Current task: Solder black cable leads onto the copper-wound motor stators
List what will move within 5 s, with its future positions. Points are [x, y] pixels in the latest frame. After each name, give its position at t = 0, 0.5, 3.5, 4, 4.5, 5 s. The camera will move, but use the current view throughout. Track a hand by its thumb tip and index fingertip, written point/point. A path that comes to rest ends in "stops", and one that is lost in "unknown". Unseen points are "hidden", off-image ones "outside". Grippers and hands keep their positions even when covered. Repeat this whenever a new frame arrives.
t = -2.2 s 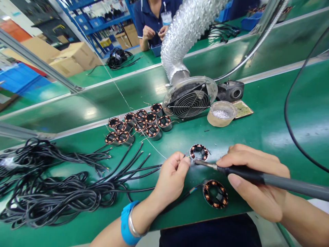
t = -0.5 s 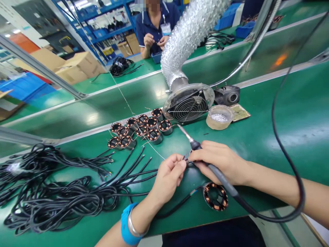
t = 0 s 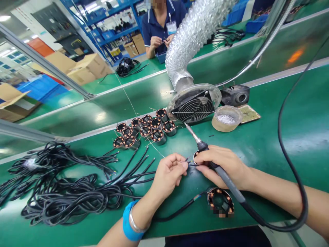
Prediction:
soldering iron: [217, 168] [213, 164] [139, 104] [147, 80] [137, 77] [172, 143]
copper-wound motor stator: [202, 158] [202, 162] [96, 120] [138, 93] [128, 101] [128, 101]
copper-wound motor stator: [221, 202] [221, 202] [130, 104] [133, 99] [135, 95] [135, 95]
black cable: [139, 197] [136, 198] outside [101, 91] [96, 105] [96, 105]
left hand: [191, 162]/[188, 166] [193, 163]/[194, 165] outside [96, 101]/[88, 89] unknown
right hand: [202, 163]/[196, 163] [198, 163]/[190, 155] [132, 109]/[119, 101] [143, 89]/[145, 84] [135, 81]/[137, 77] [159, 139]/[152, 137]

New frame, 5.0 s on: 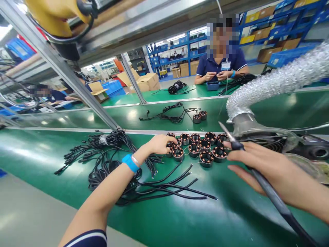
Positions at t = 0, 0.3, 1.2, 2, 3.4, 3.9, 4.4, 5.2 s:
soldering iron: [257, 175] outside [285, 223] [299, 243] hidden hidden [316, 238] [309, 228]
copper-wound motor stator: hidden hidden [263, 211] [271, 228] hidden hidden [282, 229] [280, 222]
copper-wound motor stator: [172, 145] [175, 144] [240, 189] [241, 184] stops
black cable: hidden hidden [183, 206] [183, 206] [167, 200] [149, 198] [175, 216] [186, 193]
thin solder wire: hidden hidden hidden [215, 158] hidden hidden hidden [242, 117]
left hand: [168, 148]/[173, 142] [178, 150]/[168, 149] [244, 207]/[238, 202] [259, 209]/[246, 211] [206, 197]/[208, 203] [170, 163]/[165, 168] [267, 231]/[234, 214] [260, 203]/[256, 220]
right hand: [237, 165]/[229, 160] [294, 208]/[287, 207] [261, 219]/[270, 197] [278, 241]/[270, 217] unknown

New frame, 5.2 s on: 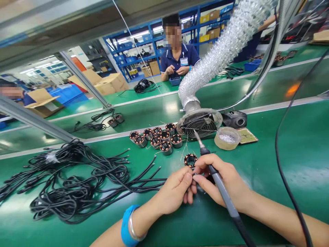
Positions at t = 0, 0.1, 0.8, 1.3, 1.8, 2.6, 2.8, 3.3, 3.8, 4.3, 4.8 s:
soldering iron: [216, 177] [215, 181] [208, 186] [220, 187] [239, 185] [247, 172] [246, 174] [245, 190] [248, 187] [238, 182] [219, 186]
copper-wound motor stator: [205, 180] [204, 178] [205, 179] [206, 180] [211, 178] [210, 178] [210, 178] [210, 178] [210, 178] [209, 177] [208, 180]
black cable: [134, 184] [133, 184] [134, 182] [136, 181] [138, 182] stops
left hand: [192, 171]/[194, 185] [192, 172]/[192, 183] [196, 176]/[199, 183] [198, 174]/[190, 182] [197, 170]/[191, 177] [194, 172]/[191, 179] [194, 172]/[191, 179] [194, 173]/[192, 180] [194, 173]/[191, 180] [194, 172]/[192, 180] [196, 176]/[195, 183]
right hand: [198, 174]/[197, 168] [197, 174]/[196, 169] [198, 177]/[188, 177] [205, 177]/[195, 173] [217, 171]/[208, 156] [224, 168]/[218, 168] [223, 171]/[218, 170] [224, 184]/[214, 178] [226, 182]/[217, 177] [217, 171]/[210, 160] [206, 175]/[195, 172]

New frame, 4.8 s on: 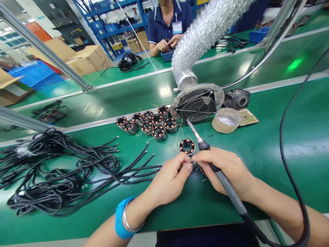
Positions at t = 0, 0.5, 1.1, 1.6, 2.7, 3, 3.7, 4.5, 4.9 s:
soldering iron: [220, 175] [224, 171] [236, 171] [264, 167] [273, 193] [276, 188] [222, 182] [224, 178] [227, 175]
thin solder wire: [158, 74] [158, 74] [158, 105] [160, 105] [159, 105] [159, 105] [161, 104] [154, 108] [154, 110]
right hand: [204, 163]/[193, 162] [205, 166]/[198, 154] [213, 156]/[202, 148] [235, 166]/[226, 163] [244, 185]/[228, 177] [241, 176]/[228, 162] [205, 170]/[195, 168] [208, 167]/[201, 160] [209, 168]/[202, 155]

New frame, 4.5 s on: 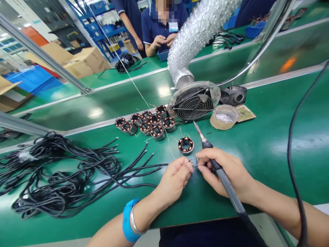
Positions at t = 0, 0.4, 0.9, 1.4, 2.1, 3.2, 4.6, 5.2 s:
soldering iron: [221, 174] [225, 171] [276, 191] [274, 189] [277, 207] [218, 174] [219, 168] [220, 169]
right hand: [206, 164]/[199, 158] [207, 165]/[200, 153] [245, 185]/[232, 174] [242, 182]/[230, 174] [242, 191]/[226, 181] [205, 165]/[198, 166] [203, 165]/[195, 157] [202, 165]/[195, 157]

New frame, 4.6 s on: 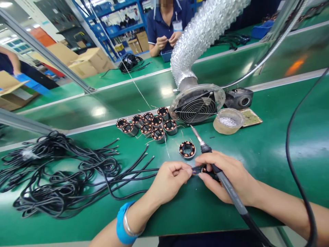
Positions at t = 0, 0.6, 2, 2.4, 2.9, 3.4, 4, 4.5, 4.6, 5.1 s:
soldering iron: [222, 177] [223, 178] [222, 177] [221, 177] [225, 178] [223, 181] [230, 180] [221, 172] [221, 172] [228, 176]
copper-wound motor stator: [209, 170] [211, 172] [211, 172] [211, 173] [213, 173] [210, 175] [214, 178] [220, 207] stops
copper-wound motor stator: [187, 150] [187, 150] [187, 150] [187, 150] [187, 150] [187, 150] [187, 150] [203, 161] [204, 164] [209, 169]
black cable: [130, 175] [126, 177] [133, 173] [134, 173] [133, 173] [128, 176] [121, 192] stops
left hand: [195, 170]/[194, 177] [193, 172]/[197, 178] [197, 171]/[194, 175] [194, 172]/[191, 178] [201, 173]/[197, 175] [193, 173]/[198, 181] [172, 157]/[180, 152] [182, 152]/[186, 153] [187, 154]/[190, 158] [196, 164]/[190, 167]
right hand: [205, 172]/[197, 164] [204, 172]/[197, 164] [206, 171]/[197, 159] [208, 172]/[202, 166] [207, 171]/[203, 163] [205, 173]/[197, 164] [208, 175]/[206, 163] [204, 171]/[201, 158] [206, 170]/[201, 159] [211, 175]/[207, 165]

